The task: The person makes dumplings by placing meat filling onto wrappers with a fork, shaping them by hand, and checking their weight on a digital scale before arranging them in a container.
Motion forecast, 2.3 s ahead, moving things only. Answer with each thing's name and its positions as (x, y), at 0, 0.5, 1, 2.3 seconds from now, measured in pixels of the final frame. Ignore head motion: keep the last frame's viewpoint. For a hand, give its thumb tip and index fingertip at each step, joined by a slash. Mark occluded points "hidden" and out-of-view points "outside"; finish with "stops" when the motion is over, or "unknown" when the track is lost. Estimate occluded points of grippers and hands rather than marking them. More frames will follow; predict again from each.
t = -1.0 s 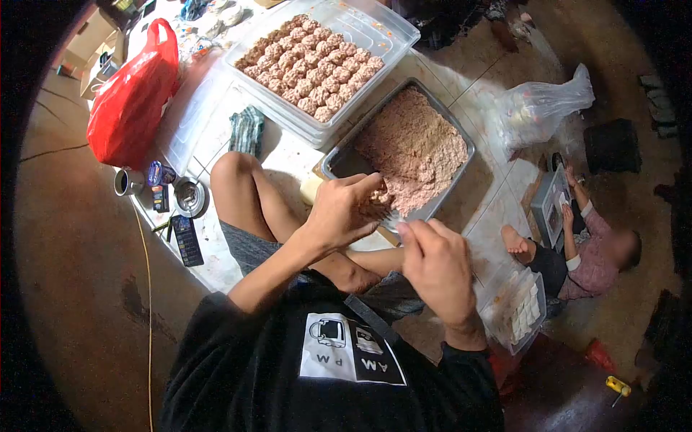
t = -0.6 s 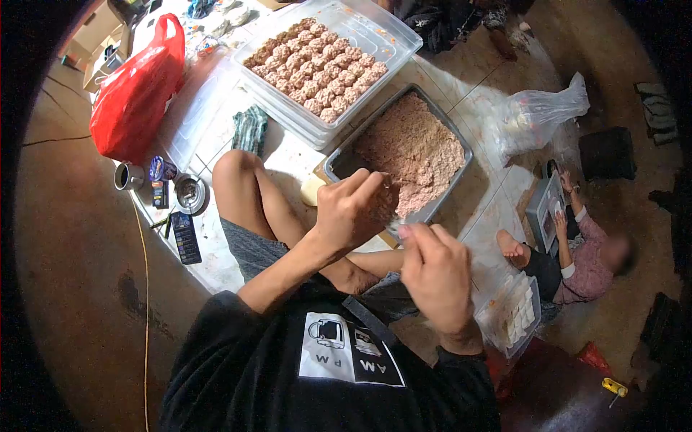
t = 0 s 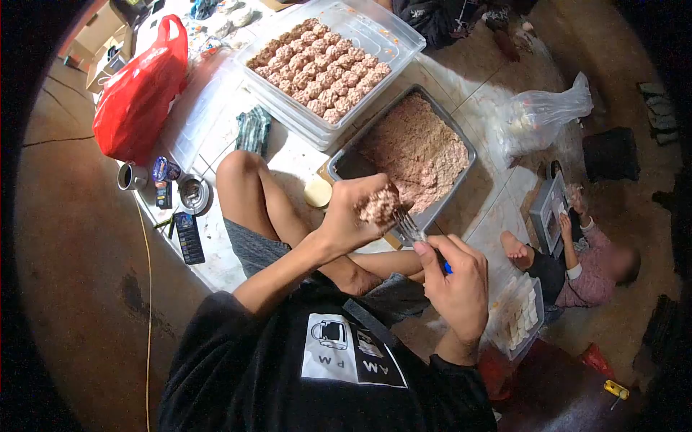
metal fork with blue handle: (422, 240) (431, 174) (418, 225) (392, 206)
meat-filled dumpling: (378, 205) (352, 192) (379, 208) (331, 179)
left hand: (402, 211)/(380, 204) (388, 198)/(367, 193) (384, 224)/(381, 204) (353, 192)/(336, 176)
right hand: (419, 243)/(426, 243) (430, 177)/(435, 170) (412, 236)/(421, 227) (353, 219)/(351, 206)

